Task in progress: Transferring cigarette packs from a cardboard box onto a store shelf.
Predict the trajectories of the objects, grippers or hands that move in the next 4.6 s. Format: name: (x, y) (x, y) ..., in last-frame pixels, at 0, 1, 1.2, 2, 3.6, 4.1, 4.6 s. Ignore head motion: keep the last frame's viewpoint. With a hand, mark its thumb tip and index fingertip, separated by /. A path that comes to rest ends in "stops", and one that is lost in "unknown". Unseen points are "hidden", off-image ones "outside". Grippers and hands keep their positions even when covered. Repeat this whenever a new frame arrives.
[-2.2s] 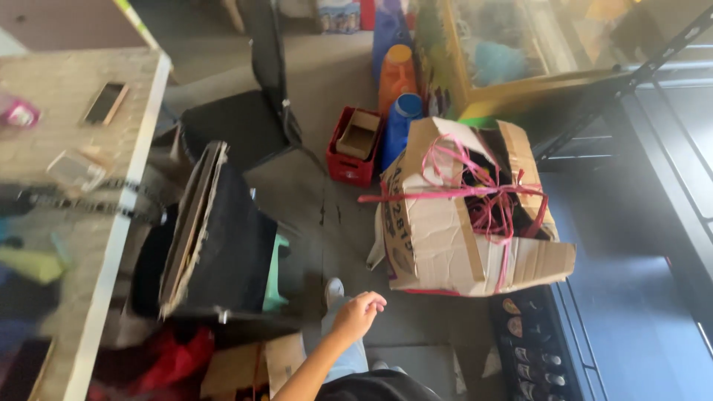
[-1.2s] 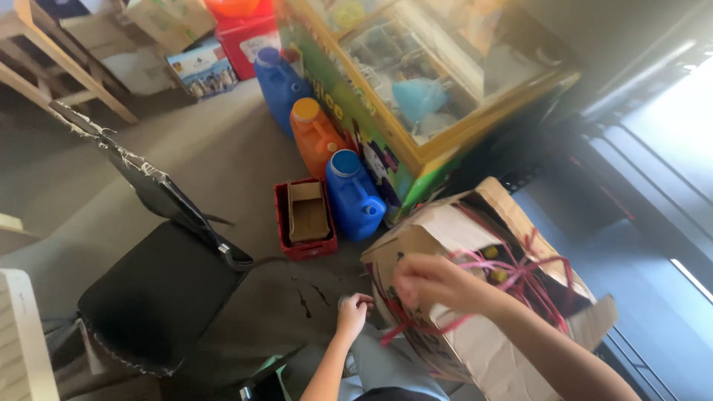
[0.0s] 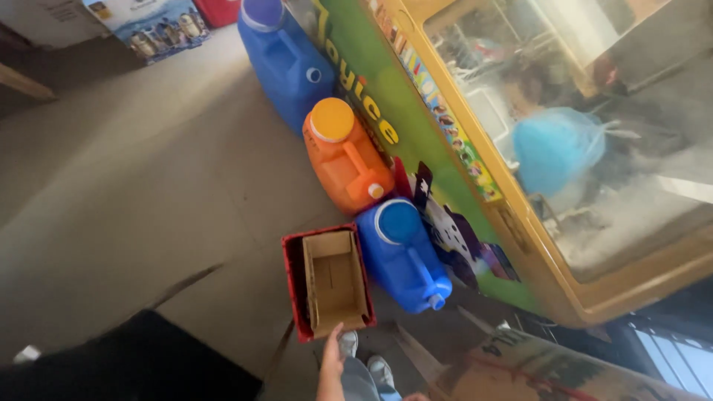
small open cardboard box: (335, 281) (422, 345) (542, 387) outside outside outside outside
right hand: (393, 373)/(392, 376) outside/(486, 352) outside outside outside outside outside

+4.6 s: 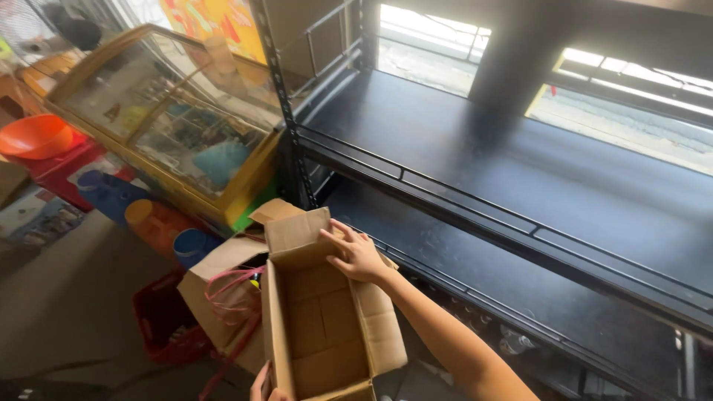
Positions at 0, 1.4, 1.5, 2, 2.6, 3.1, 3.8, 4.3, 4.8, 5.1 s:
small open cardboard box: (323, 314) (305, 303) (310, 299) (314, 279) (305, 319) stops
right hand: (329, 259)/(322, 232) (351, 231)/(348, 232) (357, 238)/(360, 233) (366, 285)/(399, 256) (420, 283)/(426, 251) outside/(712, 257) outside outside outside outside

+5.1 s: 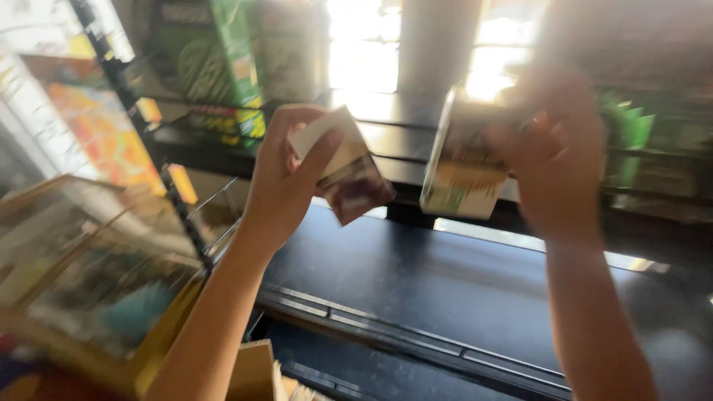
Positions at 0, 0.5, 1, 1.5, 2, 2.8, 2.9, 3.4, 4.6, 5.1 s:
small open cardboard box: (256, 379) (256, 379) (256, 379) (256, 379) (256, 379) (256, 379) (256, 379) (256, 379) outside outside
white and gold cigarette pack: (341, 165) (240, 346) outside outside outside outside outside outside outside outside
gold and green cigarette pack: (468, 154) (291, 302) (248, 400) outside outside hidden hidden hidden outside outside
left hand: (331, 135)/(323, 124) (236, 329)/(227, 315) outside outside outside outside outside outside outside outside
right hand: (483, 133)/(507, 88) (291, 264)/(277, 269) (262, 389)/(251, 373) outside/(257, 396) outside outside outside/(252, 398) (285, 400)/(275, 368) outside/(268, 367) outside/(277, 383)

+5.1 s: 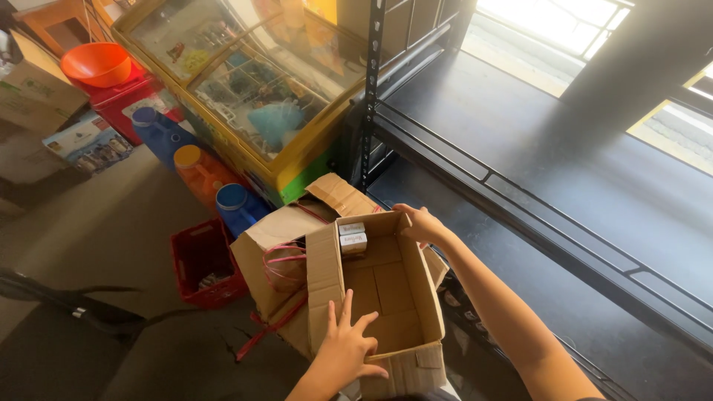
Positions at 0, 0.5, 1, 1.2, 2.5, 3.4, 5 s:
small open cardboard box: (381, 287) (382, 289) (382, 281) (383, 283) (426, 292) stops
left hand: (384, 377)/(363, 358) (378, 366)/(370, 355) (382, 376)/(371, 342) (387, 356)/(375, 329) (654, 280)/(653, 265) outside outside
right hand: (406, 232)/(392, 208) (410, 231)/(393, 211) (405, 230)/(398, 195) (408, 232)/(407, 193) (707, 287)/(707, 258) outside outside

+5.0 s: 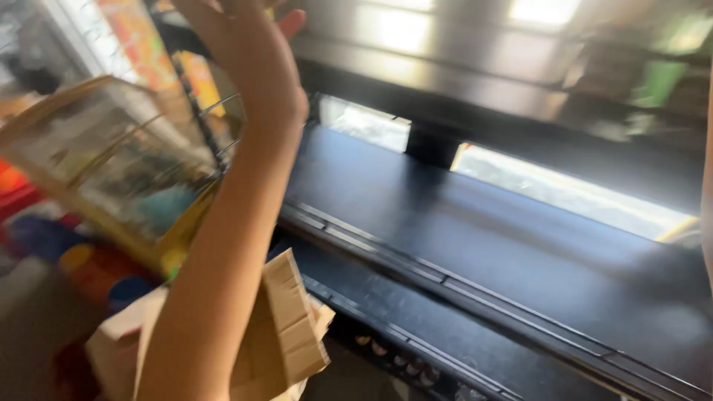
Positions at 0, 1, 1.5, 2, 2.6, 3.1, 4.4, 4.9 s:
gold and green cigarette pack: hidden (206, 312) (249, 330) (252, 334) (223, 331) hidden hidden hidden
gold cigarette pack: hidden (250, 328) (258, 333) (266, 337) (243, 339) stops
gold and green cigarette pack: hidden hidden hidden hidden hidden hidden (547, 87) (532, 71)
left hand: outside (208, 309)/(198, 289) (246, 343)/(251, 325) (246, 339)/(247, 318) (224, 326)/(222, 294) (264, 273)/(270, 258) (545, 95)/(518, 55) (537, 63)/(525, 26)
right hand: (447, 59)/(440, 33) (248, 338)/(245, 316) (279, 328)/(271, 326) (263, 356)/(265, 330) (268, 348)/(269, 320) (279, 317)/(273, 289) (583, 98)/(579, 82) (570, 76)/(562, 73)

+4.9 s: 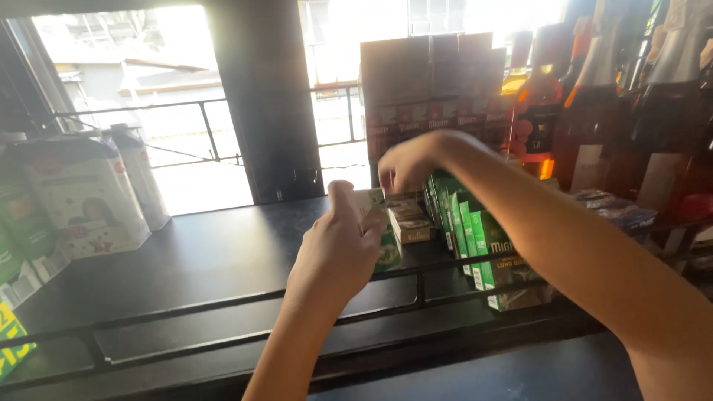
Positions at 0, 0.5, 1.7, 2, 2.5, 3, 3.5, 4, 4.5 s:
gold and green cigarette pack: (377, 228) (377, 228) (184, 364) outside outside outside outside outside outside
white and gold cigarette pack: (409, 218) hidden hidden outside outside outside outside outside outside
left hand: (378, 222)/(346, 190) (374, 217)/(343, 196) outside/(104, 344) outside outside outside outside outside outside
right hand: (399, 200)/(390, 197) (393, 234)/(397, 228) unknown

